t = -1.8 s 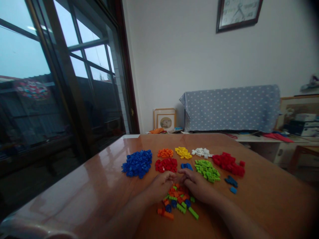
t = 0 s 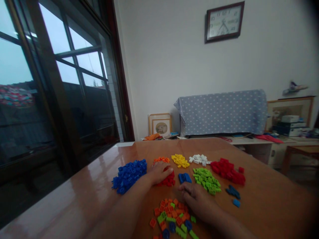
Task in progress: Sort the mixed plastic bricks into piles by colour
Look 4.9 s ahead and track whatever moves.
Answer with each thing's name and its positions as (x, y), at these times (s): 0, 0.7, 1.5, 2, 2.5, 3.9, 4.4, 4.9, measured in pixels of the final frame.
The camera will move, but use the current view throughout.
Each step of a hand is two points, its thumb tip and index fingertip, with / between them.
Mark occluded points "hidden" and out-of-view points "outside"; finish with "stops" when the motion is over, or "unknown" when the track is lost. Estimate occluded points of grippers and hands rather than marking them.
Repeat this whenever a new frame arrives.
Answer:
left hand: (172, 171)/(171, 167) (176, 180)/(173, 172) (177, 181)/(174, 175) (172, 168)/(171, 174) (148, 173)/(149, 177) (154, 175)/(159, 176) (156, 173)/(161, 173) (150, 180)/(156, 176)

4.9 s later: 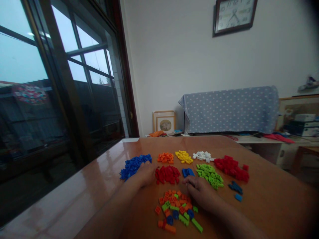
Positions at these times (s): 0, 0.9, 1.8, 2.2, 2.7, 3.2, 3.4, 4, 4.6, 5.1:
left hand: (155, 173)/(160, 169) (154, 178)/(155, 178) (166, 169)/(168, 169) (162, 167)/(163, 169) (168, 188)/(168, 190) (167, 194)/(167, 195) (167, 194)/(166, 194) (165, 194)/(165, 193) (166, 192)/(165, 189) (167, 184)/(171, 181)
right hand: (189, 185)/(184, 188) (188, 186)/(184, 188) (189, 184)/(185, 187) (189, 184)/(185, 186) (191, 185)/(190, 189) (185, 190)/(185, 194) (183, 192)/(182, 192) (184, 194)/(182, 193) stops

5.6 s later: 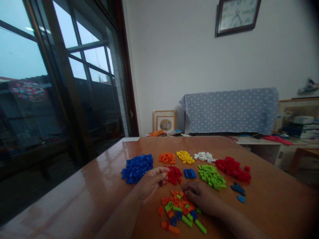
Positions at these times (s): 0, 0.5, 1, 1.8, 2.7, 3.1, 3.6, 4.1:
small orange brick: (165, 174) (158, 165) (158, 157) (161, 158) stops
left hand: (166, 173)/(169, 172) (159, 165)/(159, 165) (159, 160)/(159, 158) (159, 163)/(161, 164) (160, 160)/(162, 161) (167, 177)/(170, 178) (175, 192)/(182, 194) (172, 192)/(175, 191)

